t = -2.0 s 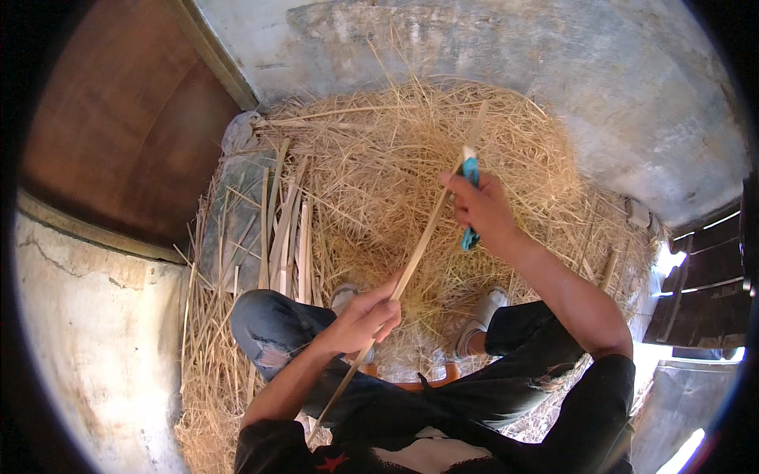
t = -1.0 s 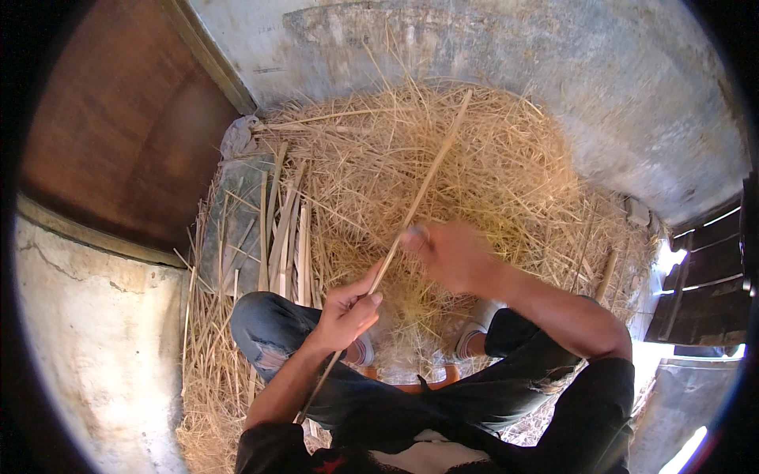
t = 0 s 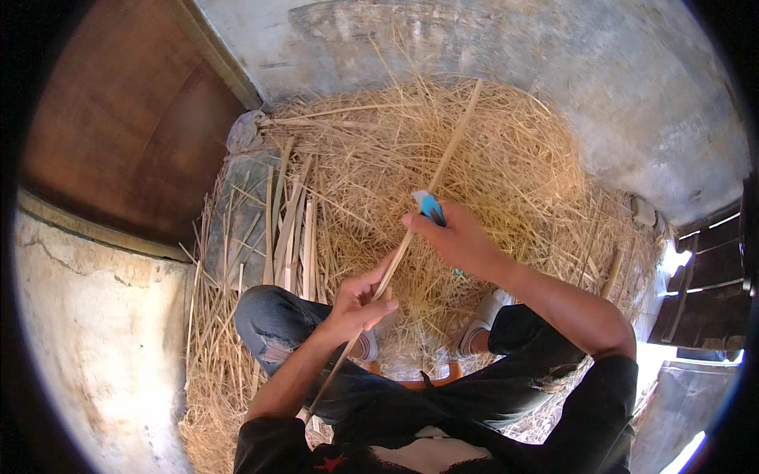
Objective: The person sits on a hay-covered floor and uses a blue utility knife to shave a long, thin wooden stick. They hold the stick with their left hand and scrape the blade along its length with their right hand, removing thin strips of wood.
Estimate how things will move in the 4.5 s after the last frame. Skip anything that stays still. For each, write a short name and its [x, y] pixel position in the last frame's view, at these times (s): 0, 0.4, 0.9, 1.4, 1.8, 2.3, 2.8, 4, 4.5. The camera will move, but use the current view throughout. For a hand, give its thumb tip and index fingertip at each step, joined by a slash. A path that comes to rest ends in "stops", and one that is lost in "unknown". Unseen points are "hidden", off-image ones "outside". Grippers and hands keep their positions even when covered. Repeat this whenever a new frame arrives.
long thin wooden stick: [401, 251] [440, 241] [431, 230] [412, 223] [443, 210] [430, 232] [429, 229] [408, 227] [411, 227]
blue utility knife: [435, 214] [537, 140] [468, 200] [455, 179] [501, 142] [510, 144] [475, 183] [438, 199] [459, 172]
left hand: [393, 305]/[395, 251] [397, 313]/[408, 280] [394, 302]/[402, 269] [381, 304]/[386, 268] [390, 314]/[401, 274] [389, 314]/[394, 278] [387, 312]/[392, 276] [381, 300]/[385, 263] [381, 305]/[386, 267]
right hand: [410, 219]/[425, 228] [522, 129]/[529, 151] [463, 188]/[478, 204] [451, 179]/[464, 196] [490, 137]/[491, 143] [499, 139]/[508, 166] [467, 180]/[480, 205] [429, 203]/[440, 210] [454, 172]/[465, 193]

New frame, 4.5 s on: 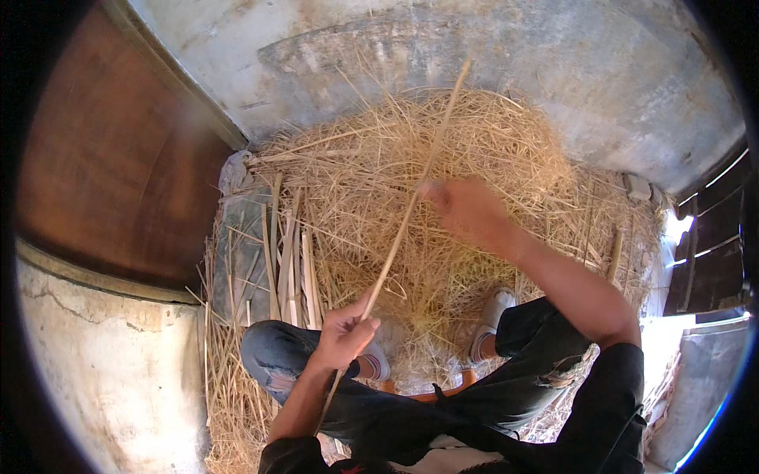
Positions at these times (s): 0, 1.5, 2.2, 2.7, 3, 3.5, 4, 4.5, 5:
blue utility knife: [432, 187] [431, 199] [451, 162] [453, 171] [443, 174] [403, 251] [412, 248] [398, 303] [434, 334]
left hand: [376, 324]/[377, 288] [379, 321]/[377, 288] [380, 322]/[377, 288] [377, 323]/[375, 290] [374, 321]/[373, 287] [378, 314]/[375, 277] [382, 318]/[372, 272] [390, 322]/[374, 274] [391, 330]/[379, 273]
right hand: [425, 188]/[443, 206] [422, 200]/[444, 220] [444, 162]/[457, 184] [443, 175]/[451, 187] [431, 181]/[446, 203] [393, 258]/[412, 259] [385, 276]/[401, 265] [387, 324]/[399, 311] [453, 360]/[452, 348]

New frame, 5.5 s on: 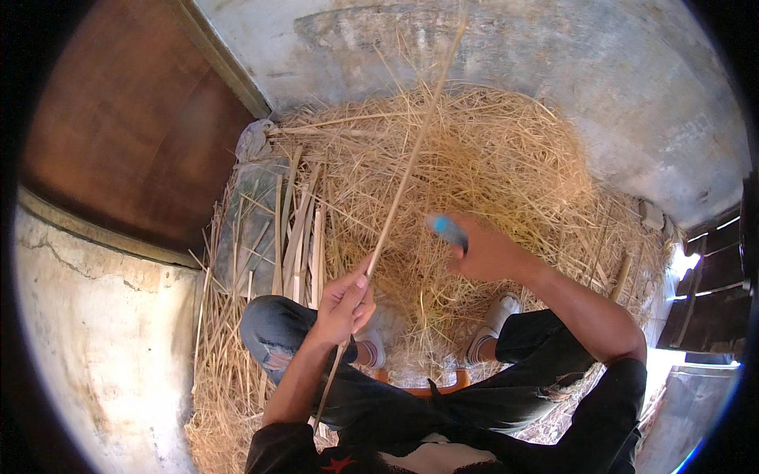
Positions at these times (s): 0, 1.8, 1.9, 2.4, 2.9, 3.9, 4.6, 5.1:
long thin wooden stick: [390, 218] [431, 221] [432, 213] [429, 213] [424, 212] [382, 203] [416, 219] [421, 212]
blue utility knife: [451, 232] [477, 167] [453, 203] [423, 248] [428, 249] [435, 261] [434, 211] [451, 182]
left hand: [363, 281]/[374, 252] [390, 310]/[402, 275] [389, 309]/[400, 274] [390, 310]/[399, 271] [391, 304]/[399, 262] [367, 295]/[373, 253] [384, 307]/[400, 271] [384, 306]/[400, 268]
right hand: [440, 272]/[437, 242] [468, 176]/[474, 188] [447, 209]/[455, 214] [424, 242]/[436, 245] [407, 259]/[425, 261] [416, 275]/[430, 268] [432, 215]/[441, 216] [437, 202]/[442, 210]

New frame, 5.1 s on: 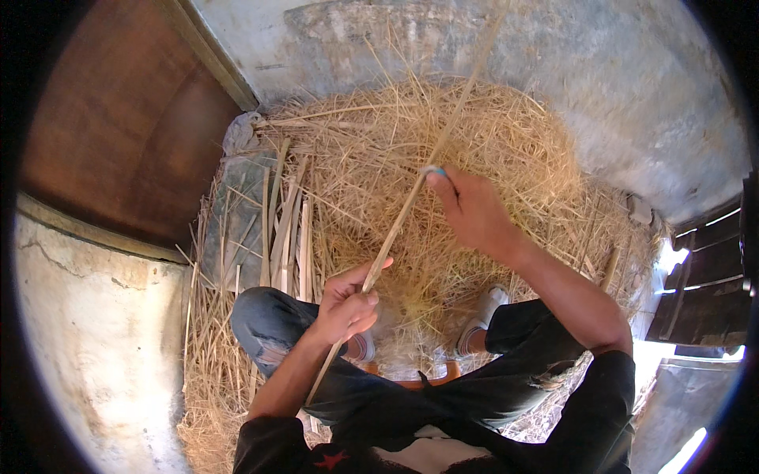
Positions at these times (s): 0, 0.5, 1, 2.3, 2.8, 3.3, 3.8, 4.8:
long thin wooden stick: [409, 203] [409, 199] [410, 205] [389, 198] [393, 195] [410, 207] [429, 227] [402, 193]
blue utility knife: [440, 173] [406, 250] [406, 255] [422, 233] [402, 254] [399, 274] [405, 276] [416, 230]
left hand: [374, 298]/[389, 260] [374, 296]/[387, 257] [377, 294]/[390, 257] [378, 286]/[374, 243] [381, 285]/[371, 246] [386, 295]/[394, 258] [391, 305]/[405, 283] [365, 285]/[387, 251]
right hand: [426, 193]/[431, 201] [389, 255]/[403, 261] [385, 262]/[406, 263] [393, 265]/[409, 249] [385, 269]/[393, 258] [388, 288]/[388, 266] [400, 293]/[400, 279] [420, 230]/[429, 235]

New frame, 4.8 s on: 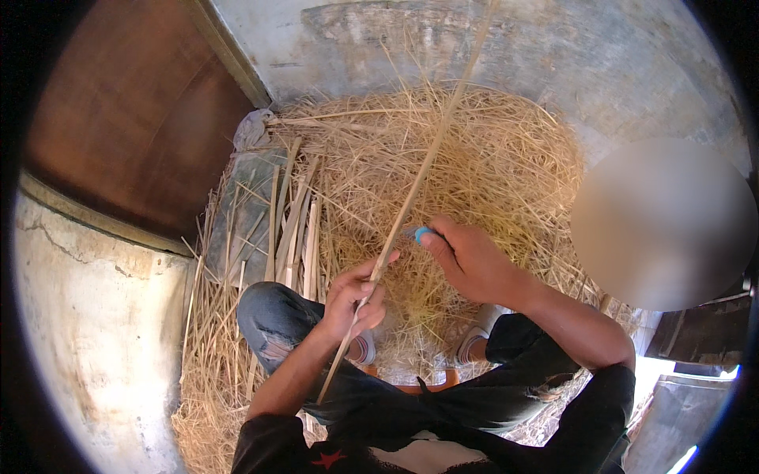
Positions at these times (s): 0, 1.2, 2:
long thin wooden stick: [412, 198] [414, 203] [427, 210]
blue utility knife: [423, 236] [427, 196] [419, 250]
left hand: [370, 288]/[393, 255] [368, 292]/[396, 263] [392, 304]/[397, 257]
right hand: [428, 237]/[436, 241] [424, 206]/[431, 214] [401, 268]/[424, 264]

